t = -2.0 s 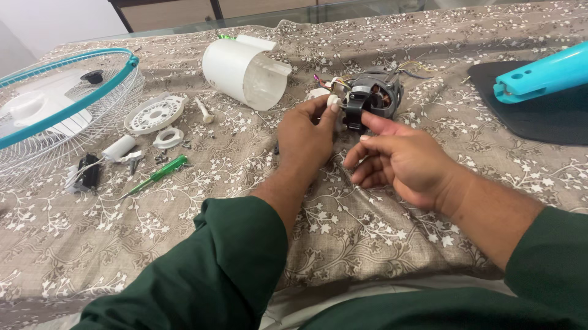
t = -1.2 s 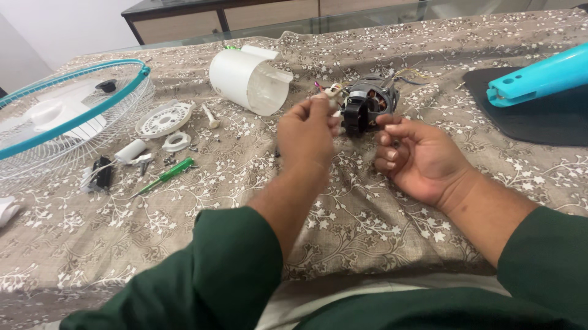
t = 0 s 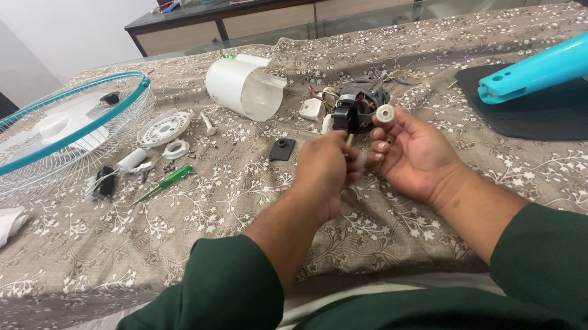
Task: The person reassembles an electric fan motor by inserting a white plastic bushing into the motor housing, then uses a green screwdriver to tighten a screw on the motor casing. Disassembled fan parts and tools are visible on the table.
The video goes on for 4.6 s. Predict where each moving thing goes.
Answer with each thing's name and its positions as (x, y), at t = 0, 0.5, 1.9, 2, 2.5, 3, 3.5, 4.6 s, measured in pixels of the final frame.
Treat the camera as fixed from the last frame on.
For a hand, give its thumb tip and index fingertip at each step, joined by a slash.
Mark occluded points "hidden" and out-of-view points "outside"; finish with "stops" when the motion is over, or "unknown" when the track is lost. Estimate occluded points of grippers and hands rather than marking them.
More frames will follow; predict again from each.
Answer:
small white plastic bushing: (385, 114) (372, 122) (338, 124) (339, 123) (333, 117) (330, 109) hidden hidden
thin metal pin: (349, 141) (319, 120) hidden hidden hidden hidden hidden hidden
left hand: (345, 139)/(354, 141) (339, 118)/(320, 124) (324, 120)/(312, 122) (321, 119)/(312, 122) (298, 118)/(300, 109) (310, 124)/(309, 100) (311, 123)/(310, 100) (351, 128)/(347, 122)
right hand: (398, 108)/(379, 120) (384, 116)/(375, 127) (343, 124)/(339, 125) (345, 124)/(340, 124) (337, 119)/(332, 121) (332, 112)/(329, 121) (329, 110)/(332, 121) (367, 115)/(367, 118)

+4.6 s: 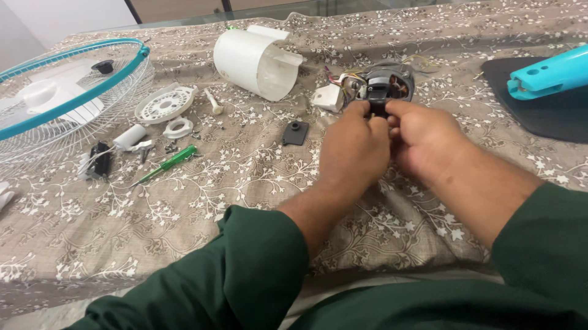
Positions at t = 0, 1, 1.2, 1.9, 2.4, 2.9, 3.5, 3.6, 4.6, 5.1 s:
grey fan motor with black gearbox: (386, 86) (399, 86) (396, 86) (398, 86) (398, 85) (399, 84) (395, 84) (396, 83) (399, 86) (405, 87)
thin metal pin: hidden (389, 105) (393, 106) (393, 108) (395, 105) (395, 106) (394, 106) (394, 106) (376, 106) (379, 106)
left hand: (376, 116)/(370, 108) (384, 103)/(383, 101) (386, 105)/(383, 104) (385, 108)/(385, 100) (388, 109)/(390, 104) (388, 109)/(383, 110) (389, 106)/(384, 108) (388, 106)/(383, 108) (381, 117)/(369, 110) (380, 115)/(372, 105)
right hand: (388, 102)/(388, 106) (422, 97)/(423, 107) (418, 100)/(417, 108) (421, 99)/(419, 108) (422, 99)/(418, 109) (423, 101)/(417, 108) (418, 104)/(416, 107) (418, 105)/(416, 109) (404, 122)/(402, 110) (398, 124)/(401, 117)

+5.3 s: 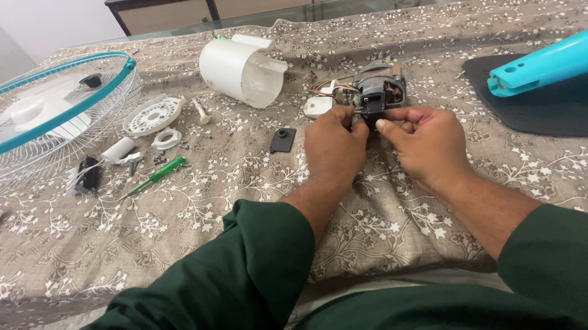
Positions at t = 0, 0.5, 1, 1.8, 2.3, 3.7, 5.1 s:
thin metal pin: (358, 112) (356, 110) hidden hidden (340, 103) (329, 104) hidden
left hand: (360, 121)/(352, 109) (356, 122)/(349, 111) (355, 117)/(334, 93) (352, 109)/(334, 91) (362, 116)/(340, 101) (315, 89)/(326, 104) (373, 126)/(366, 120)
right hand: (381, 126)/(380, 120) (380, 125)/(379, 116) (366, 151)/(349, 110) (370, 142)/(362, 122) (371, 138)/(367, 122) (368, 141)/(367, 117) (365, 130)/(348, 119)

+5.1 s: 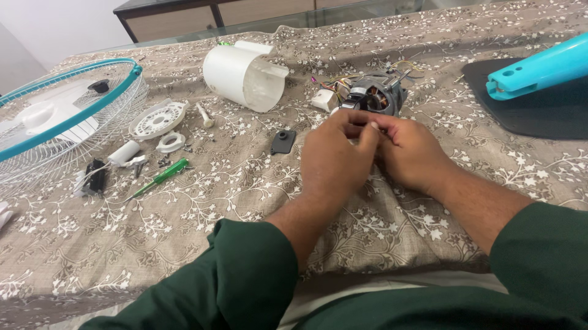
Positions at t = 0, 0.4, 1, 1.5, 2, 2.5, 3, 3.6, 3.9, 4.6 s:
grey fan motor with black gearbox: (374, 96) (370, 99) (365, 103) (364, 108) (363, 112) (369, 118) (370, 117) (370, 118) (366, 116) (361, 105)
small white plastic bushing: hidden (345, 108) (331, 105) hidden hidden hidden hidden hidden (333, 117) (335, 116)
thin metal pin: hidden hidden (367, 134) hidden hidden hidden hidden hidden hidden (345, 126)
left hand: (373, 129)/(367, 124) (344, 112)/(332, 97) (328, 109)/(328, 95) (323, 115)/(323, 101) (321, 123)/(318, 109) (323, 125)/(323, 105) (319, 125)/(323, 106) (329, 123)/(326, 104) (327, 119)/(321, 104) (334, 121)/(325, 109)
right hand: (365, 133)/(349, 122) (361, 144)/(351, 122) (372, 131)/(365, 141) (369, 134)/(366, 150) (483, 63)/(458, 72) (426, 105)/(425, 122) (428, 99)/(431, 120) (438, 103)/(445, 110) (452, 99)/(449, 97) (352, 136)/(351, 125)

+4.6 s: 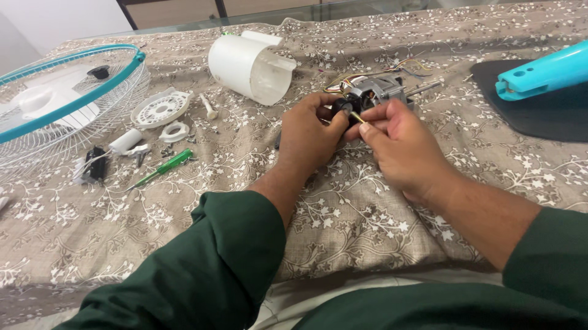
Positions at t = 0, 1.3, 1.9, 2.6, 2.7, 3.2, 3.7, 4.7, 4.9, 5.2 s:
grey fan motor with black gearbox: (375, 97) (370, 91) (360, 92) (358, 93) (358, 93) (362, 93) (371, 99) (378, 103) (378, 102) (370, 103)
thin metal pin: (357, 118) (352, 111) (354, 111) (352, 112) (353, 111) (355, 111) (370, 101) (380, 137) (380, 138) (389, 138)
left hand: (346, 113)/(337, 100) (346, 114)/(338, 97) (346, 116)/(339, 99) (346, 116)/(338, 98) (347, 117)/(338, 99) (346, 117)/(339, 98) (346, 114)/(339, 98) (349, 115)/(339, 98) (352, 117)/(339, 95) (342, 88)/(315, 81)
right hand: (365, 128)/(364, 118) (357, 118)/(359, 114) (364, 118)/(364, 115) (360, 116)/(354, 117) (363, 116)/(356, 112) (363, 104)/(359, 110) (390, 102)/(372, 97) (385, 120)/(394, 136) (386, 119)/(395, 137) (387, 119)/(400, 134)

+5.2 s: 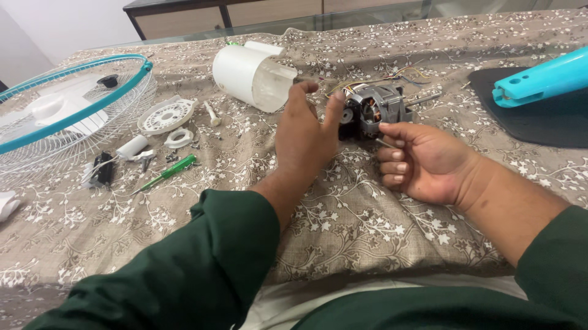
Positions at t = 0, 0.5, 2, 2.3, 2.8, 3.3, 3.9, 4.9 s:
thin metal pin: (387, 144) hidden hidden hidden (180, 185) stops
black plastic gearbox cover plate: (279, 146) (279, 146) (279, 146) (287, 149) (287, 154) (308, 168) (358, 164) (369, 163)
left hand: (339, 95)/(314, 88) (331, 161)/(311, 131) (166, 163)/(178, 154) (176, 165)/(179, 158) (132, 168)/(98, 150) (137, 165)/(118, 155) (354, 177)/(356, 179) (342, 125)/(330, 108)
right hand: (384, 125)/(397, 140) (328, 132)/(308, 139) (237, 166)/(239, 136) (256, 157)/(255, 139) (250, 173)/(260, 135) (276, 192)/(287, 153) (351, 201)/(371, 111) (373, 170)/(373, 155)

